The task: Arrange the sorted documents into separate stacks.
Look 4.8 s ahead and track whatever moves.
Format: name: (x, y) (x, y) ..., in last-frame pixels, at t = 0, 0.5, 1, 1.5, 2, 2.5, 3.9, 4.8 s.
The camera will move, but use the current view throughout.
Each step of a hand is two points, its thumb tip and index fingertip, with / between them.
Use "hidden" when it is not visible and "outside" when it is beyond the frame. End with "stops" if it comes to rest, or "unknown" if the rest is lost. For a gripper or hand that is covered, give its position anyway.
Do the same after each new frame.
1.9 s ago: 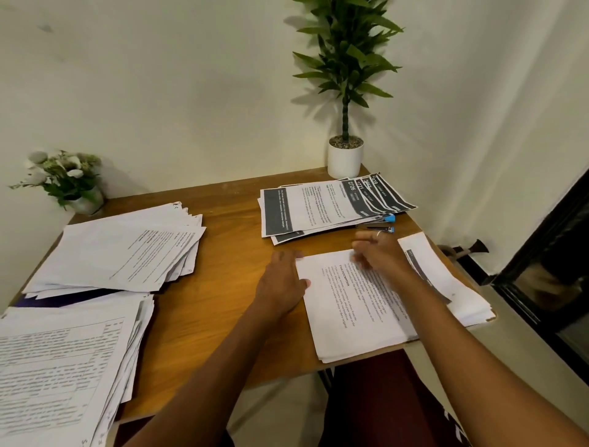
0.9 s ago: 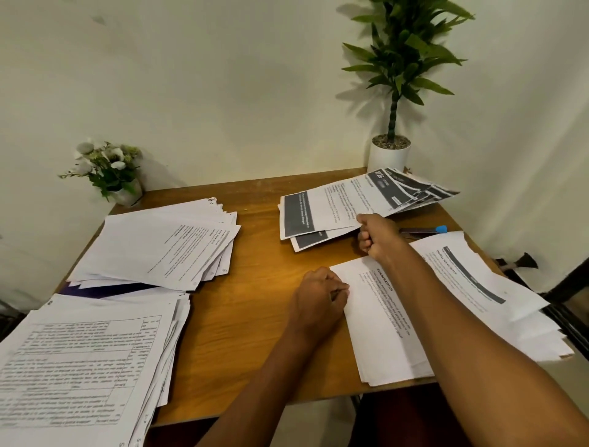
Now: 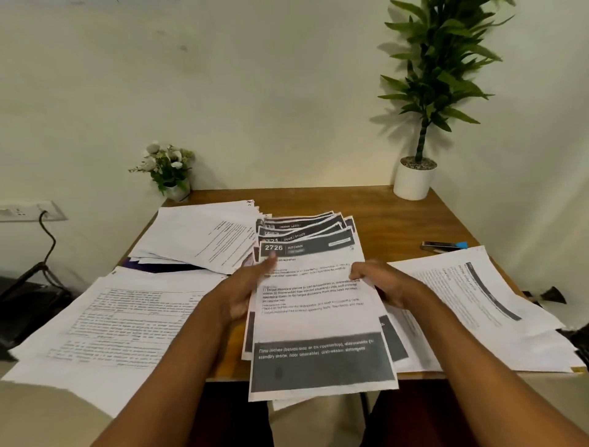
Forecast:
stack of dark-banded printed sheets: (315, 300) (313, 293) (312, 293) (313, 297) (309, 295) (282, 293) (283, 242) (283, 242)
dark-banded sheet 2726: (315, 309) (313, 309) (314, 308) (315, 307) (316, 297) (347, 267) (274, 321) (275, 318)
dark-banded sheet 3087: hidden hidden hidden hidden hidden (286, 313) (338, 297) (346, 289)
left hand: (278, 256)/(284, 257) (274, 274)/(275, 270) (274, 274)/(275, 269) (278, 277)/(277, 266) (257, 265)/(272, 262) (275, 253)/(267, 235) (244, 287)/(248, 288) (243, 288)/(248, 291)
right hand: (351, 277)/(339, 277) (351, 270)/(359, 254) (341, 270)/(354, 254) (349, 266)/(354, 270) (355, 262)/(357, 265) (387, 226)/(387, 227) (352, 259)/(355, 261) (362, 258)/(362, 254)

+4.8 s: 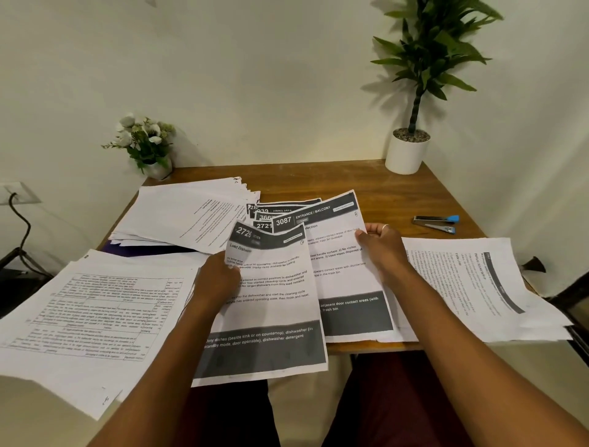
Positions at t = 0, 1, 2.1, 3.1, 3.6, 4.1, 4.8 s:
stack of dark-banded printed sheets: (274, 216) (274, 216) (274, 216) (288, 296) (293, 302) (296, 319) (280, 289)
dark-banded sheet 2726: (267, 297) (265, 310) hidden hidden hidden hidden hidden
dark-banded sheet 3087: (339, 265) (324, 222) (286, 303) (287, 292) (287, 303) (292, 322) (280, 285)
dark-banded sheet 3644: hidden hidden hidden hidden hidden (314, 245) (337, 253)
left hand: (233, 267)/(238, 271) (234, 269)/(238, 273) (248, 265)/(250, 262) (241, 251)/(242, 254) (250, 262)/(236, 253) (259, 266)/(252, 264) (239, 239)/(233, 241)
right hand: (354, 233)/(354, 229) (368, 191)/(362, 187) (335, 247)/(344, 232) (330, 244)/(328, 241) (340, 247)/(329, 250) (336, 242)/(347, 232) (355, 220)/(358, 223)

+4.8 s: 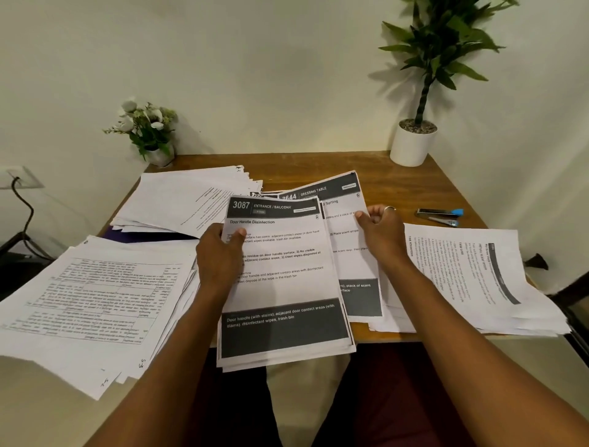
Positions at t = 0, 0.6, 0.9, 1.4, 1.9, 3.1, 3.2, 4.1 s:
stack of dark-banded printed sheets: (281, 277) (290, 288) (290, 289) (284, 295) (293, 282) stops
dark-banded sheet 3087: (281, 275) (290, 288) (290, 289) (246, 296) hidden hidden hidden hidden
dark-banded sheet 3644: (339, 244) (361, 172) (386, 157) (305, 255) (292, 278) (294, 274) (293, 274) hidden
dark-banded sheet 3667: (299, 209) (299, 209) (299, 209) (299, 209) (299, 209) (353, 182) (374, 164) (291, 281)
left hand: (240, 227)/(234, 229) (251, 247)/(250, 238) (252, 247)/(252, 239) (248, 243)/(244, 245) (251, 249)/(249, 245) (248, 250)/(246, 243) (249, 250)/(247, 244) (238, 233)/(255, 250)
right hand: (358, 211)/(360, 215) (420, 143)/(417, 140) (442, 151)/(442, 145) (344, 211)/(340, 207) (325, 230)/(328, 233) (400, 163)/(395, 169) (424, 147)/(416, 152) (321, 241)/(323, 230)

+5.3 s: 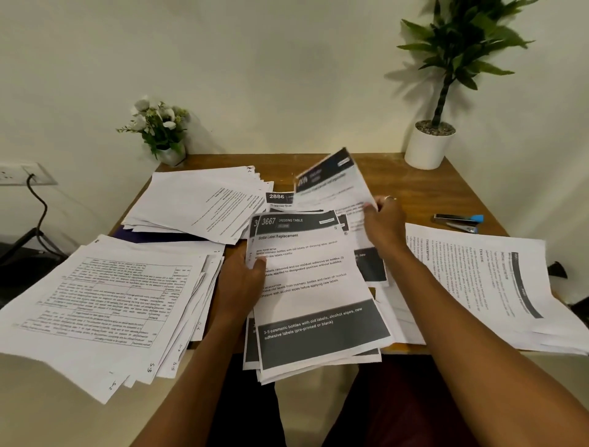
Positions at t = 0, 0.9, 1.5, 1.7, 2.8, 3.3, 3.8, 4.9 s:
stack of dark-banded printed sheets: (308, 288) (305, 293) (307, 287) (307, 286) hidden hidden (303, 272) (295, 274)
dark-banded sheet 3667: (308, 286) (292, 322) hidden hidden hidden hidden hidden hidden
dark-banded sheet 2939: (339, 198) (314, 288) (307, 293) (307, 283) hidden hidden (311, 269) (285, 276)
dark-banded sheet 2886: (283, 203) (283, 203) (283, 203) (283, 203) (320, 236) (322, 275) (340, 264) (340, 264)
left hand: (263, 255)/(263, 251) (260, 248)/(263, 252) (262, 256)/(253, 242) (261, 257)/(252, 243) unknown
right hand: (366, 201)/(366, 203) (340, 244)/(340, 238) (337, 236)/(348, 242) (359, 220)/(356, 218) (358, 222)/(355, 217) (351, 248)/(357, 233) (299, 228)/(304, 201) (284, 254)/(300, 221)

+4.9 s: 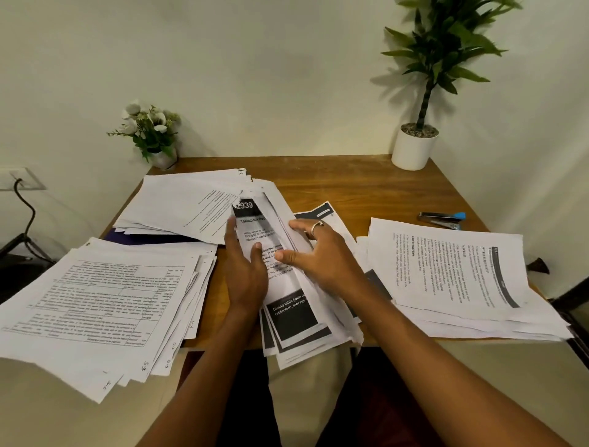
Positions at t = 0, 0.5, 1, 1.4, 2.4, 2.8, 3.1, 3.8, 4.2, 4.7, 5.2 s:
stack of dark-banded printed sheets: (287, 272) (297, 280) (298, 284) (300, 286) (295, 289) (300, 289) (311, 288) (317, 291) (304, 201) (300, 197) (298, 196)
dark-banded sheet 2939: (273, 263) hidden hidden hidden hidden hidden hidden (316, 282) (304, 194) (300, 197) (298, 196)
left hand: (258, 243)/(238, 219) (282, 244)/(282, 245) (284, 245)/(282, 239) (284, 245)/(286, 246) (288, 249)/(287, 255) (279, 255)/(281, 252) (277, 247)/(285, 258) (289, 254)/(280, 243) (268, 166)/(269, 166) (269, 195)/(267, 191) (272, 233)/(270, 229)
right hand: (276, 252)/(291, 221) (282, 258)/(297, 233) (299, 238)/(306, 259) (305, 243)/(299, 244) (311, 231)/(315, 245) (316, 240)/(314, 253) (344, 230)/(337, 246) (332, 256)/(351, 227) (340, 186)/(344, 170) (331, 197)/(334, 195) (328, 231)/(332, 229)

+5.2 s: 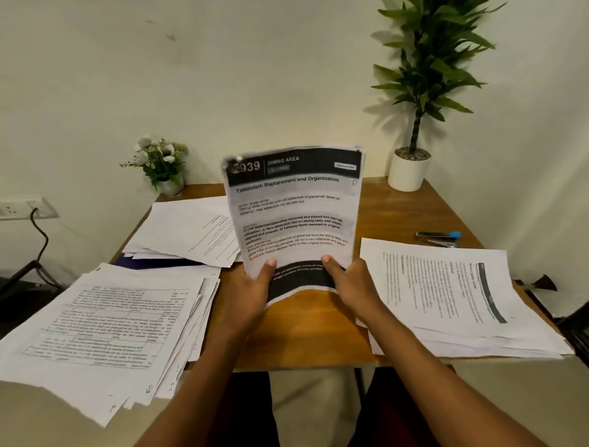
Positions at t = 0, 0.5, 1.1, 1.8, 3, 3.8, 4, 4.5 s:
stack of dark-banded printed sheets: (296, 219) (284, 202) (294, 232) (294, 240) (306, 228) (400, 210) (398, 208) (395, 206)
dark-banded sheet 2939: (296, 219) (284, 202) (294, 232) (294, 240) (306, 228) (400, 209) (398, 207) (395, 205)
left hand: (272, 254)/(270, 250) (290, 254)/(283, 242) (233, 223)/(235, 218) (246, 215)/(247, 214) (278, 224)/(271, 217) (326, 251)/(322, 250) (325, 250)/(322, 248) (321, 250)/(320, 250)
right hand: (326, 251)/(330, 249) (325, 244)/(333, 231) (349, 229)/(363, 219) (319, 205)/(337, 143) (333, 229)/(333, 223) (394, 228)/(393, 219) (394, 222)/(393, 215) (396, 210)/(405, 207)

